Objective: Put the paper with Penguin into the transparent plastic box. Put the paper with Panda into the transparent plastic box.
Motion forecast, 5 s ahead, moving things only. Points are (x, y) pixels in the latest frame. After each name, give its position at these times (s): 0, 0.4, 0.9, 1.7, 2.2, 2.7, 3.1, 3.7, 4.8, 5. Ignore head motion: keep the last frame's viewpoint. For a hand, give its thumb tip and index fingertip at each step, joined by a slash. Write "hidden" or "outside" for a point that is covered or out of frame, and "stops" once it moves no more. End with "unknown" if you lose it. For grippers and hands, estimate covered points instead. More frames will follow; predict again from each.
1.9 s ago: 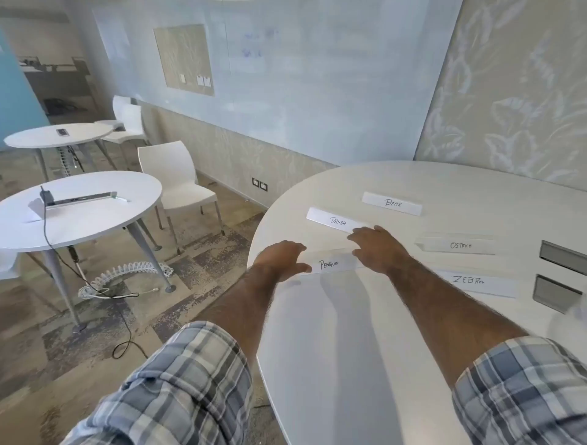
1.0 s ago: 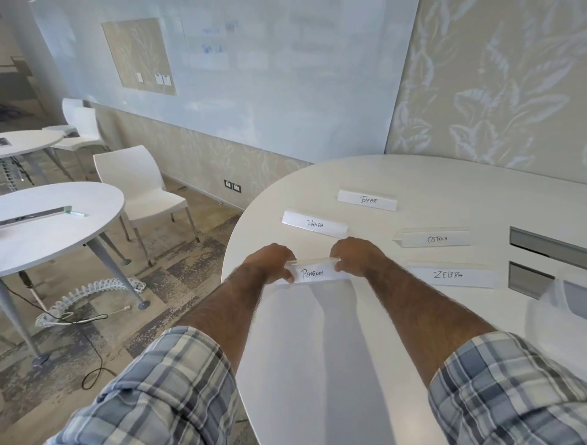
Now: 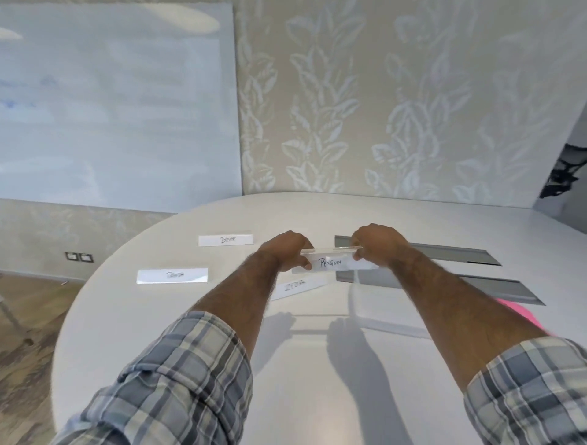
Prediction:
Penguin name card: (331, 261) (393, 266) (397, 275) (391, 292) stops
left hand: (309, 269)/(315, 257) (369, 266)/(375, 251) (369, 270)/(374, 266) (369, 287)/(370, 279) (369, 290)/(369, 280) (382, 268)/(372, 268) (335, 235)/(319, 219) (185, 237)/(173, 215) (147, 273)/(150, 248) (149, 275)/(153, 257)
right hand: (361, 257)/(359, 248) (424, 266)/(420, 255) (424, 274)/(420, 264) (419, 287)/(415, 281) (422, 284)/(417, 282) (410, 266)/(410, 266) (364, 243)/(371, 217) (240, 233)/(252, 202) (189, 260)/(199, 235) (188, 267)/(197, 246)

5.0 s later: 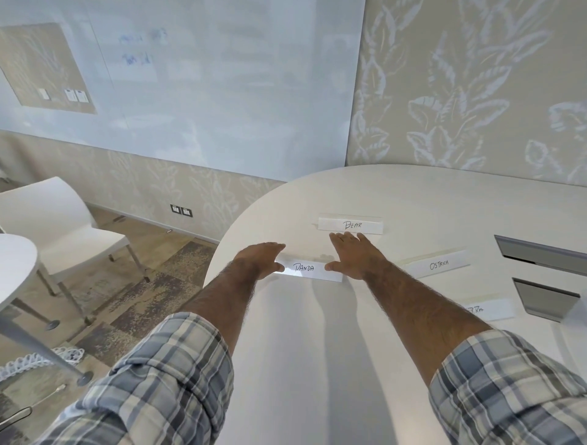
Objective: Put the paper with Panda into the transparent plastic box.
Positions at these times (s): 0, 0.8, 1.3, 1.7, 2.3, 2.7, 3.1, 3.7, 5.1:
Panda name card: (305, 269) (310, 270) (332, 267) (378, 271) (576, 301) outside outside outside outside
left hand: (281, 266)/(282, 242) (286, 269)/(290, 256) (307, 266)/(310, 252) (351, 270)/(352, 253) (537, 298)/(528, 272) outside outside outside outside
right hand: (326, 264)/(334, 236) (333, 272)/(336, 262) (360, 269)/(361, 255) (411, 273)/(410, 258) outside outside outside outside outside

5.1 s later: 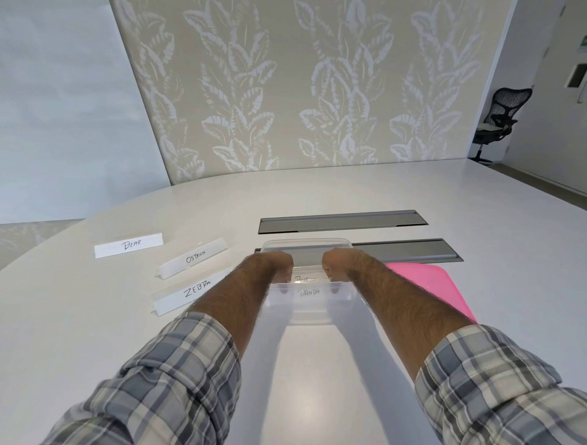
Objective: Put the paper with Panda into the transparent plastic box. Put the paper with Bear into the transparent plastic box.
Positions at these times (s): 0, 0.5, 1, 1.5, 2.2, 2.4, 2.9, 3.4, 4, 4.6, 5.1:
Bear name card: (129, 245) (129, 245) (129, 245) (129, 245) (129, 245) (129, 245) (129, 245) (129, 245) (130, 244) (123, 253) (114, 237)
left hand: (283, 290)/(281, 281) (283, 290)/(281, 284) (288, 257)/(284, 260) (208, 234)/(195, 210) (40, 235)/(26, 209) (24, 231)/(13, 205) (51, 229)/(46, 210) (88, 232)/(86, 216) (105, 249)/(109, 237) (95, 255)/(101, 247) (84, 240)/(89, 231)
right hand: (339, 280)/(339, 274) (339, 285)/(342, 278) (311, 257)/(321, 251) (245, 234)/(256, 203) (115, 223)/(136, 187) (92, 217)/(117, 184) (100, 213)/(121, 188) (128, 220)/(139, 202) (150, 240)/(154, 232) (143, 244)/(141, 240) (136, 229)/(134, 222)

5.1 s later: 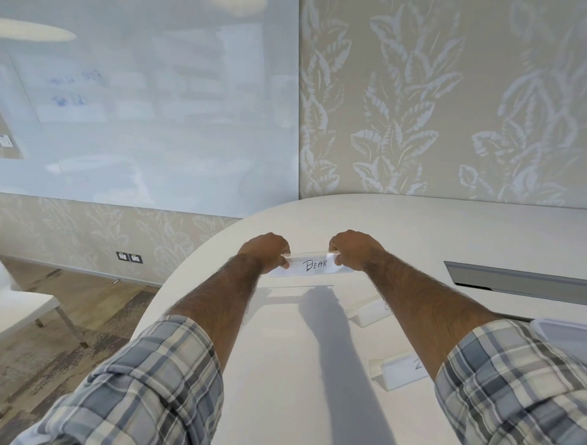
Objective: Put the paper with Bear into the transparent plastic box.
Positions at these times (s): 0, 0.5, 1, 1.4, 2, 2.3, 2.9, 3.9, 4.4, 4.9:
Bear name card: (312, 264) (373, 257) (574, 272) outside outside outside outside outside outside outside
left hand: (285, 263)/(286, 252) (335, 256)/(334, 240) (508, 271)/(494, 245) outside outside outside outside/(578, 340) (576, 377)/(570, 358) (571, 378)/(562, 359) outside
right hand: (342, 260)/(335, 250) (410, 252)/(398, 237) outside outside outside outside outside outside outside outside

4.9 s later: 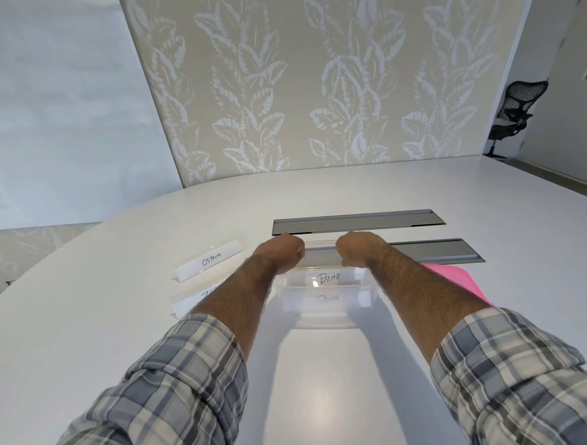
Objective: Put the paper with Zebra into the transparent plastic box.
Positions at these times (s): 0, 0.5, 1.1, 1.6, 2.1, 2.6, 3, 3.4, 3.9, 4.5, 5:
Zebra name card: (195, 300) (195, 300) (195, 300) (195, 300) (207, 289) (205, 290) (206, 290) (205, 291) (203, 272) (242, 243) (308, 248)
left hand: (295, 251)/(300, 257) (240, 233)/(242, 225) (172, 258)/(174, 244) (178, 279)/(180, 262) (193, 299)/(189, 282) (191, 302)/(188, 287) (193, 303)/(190, 292) (189, 302)/(190, 290) (186, 278)/(189, 268) (222, 247)/(225, 233) (282, 248)/(283, 233)
right hand: (350, 260)/(351, 257) (294, 243)/(306, 243) (244, 253)/(235, 233) (246, 259)/(233, 243) (249, 264)/(239, 256) (242, 273)/(235, 269) (245, 283)/(238, 270) (246, 278)/(240, 274) (246, 260)/(239, 250) (289, 230)/(282, 219) (347, 239)/(341, 226)

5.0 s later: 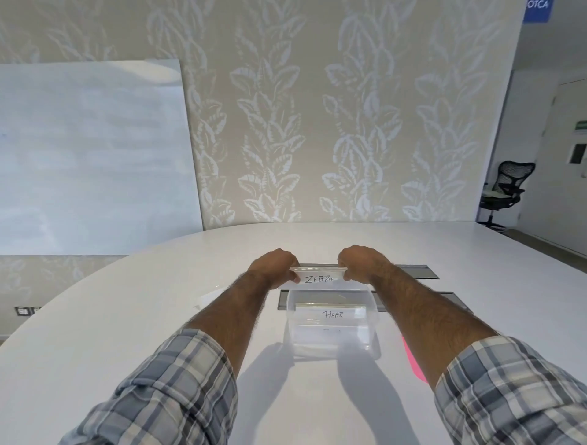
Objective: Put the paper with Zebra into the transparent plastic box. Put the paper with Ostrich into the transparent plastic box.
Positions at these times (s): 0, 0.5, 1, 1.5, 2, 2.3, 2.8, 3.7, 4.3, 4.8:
Zebra name card: (318, 278) (331, 296) (332, 310) (329, 318) (329, 327) (329, 329) (329, 333) (318, 335) stops
left hand: (296, 280)/(297, 268) (307, 295)/(310, 284) (311, 306)/(314, 297) (307, 311)/(311, 306) (307, 312)/(311, 313) (303, 312)/(310, 315) (305, 317)/(306, 318) (285, 283)/(280, 275) (209, 283)/(199, 262) (197, 285)/(192, 280)
right hand: (349, 276)/(344, 266) (363, 291)/(358, 283) (367, 304)/(361, 297) (362, 310)/(358, 306) (363, 307)/(359, 310) (362, 307)/(357, 311) (360, 307)/(357, 312) (310, 294)/(314, 272) (250, 272)/(258, 244) (238, 261)/(242, 244)

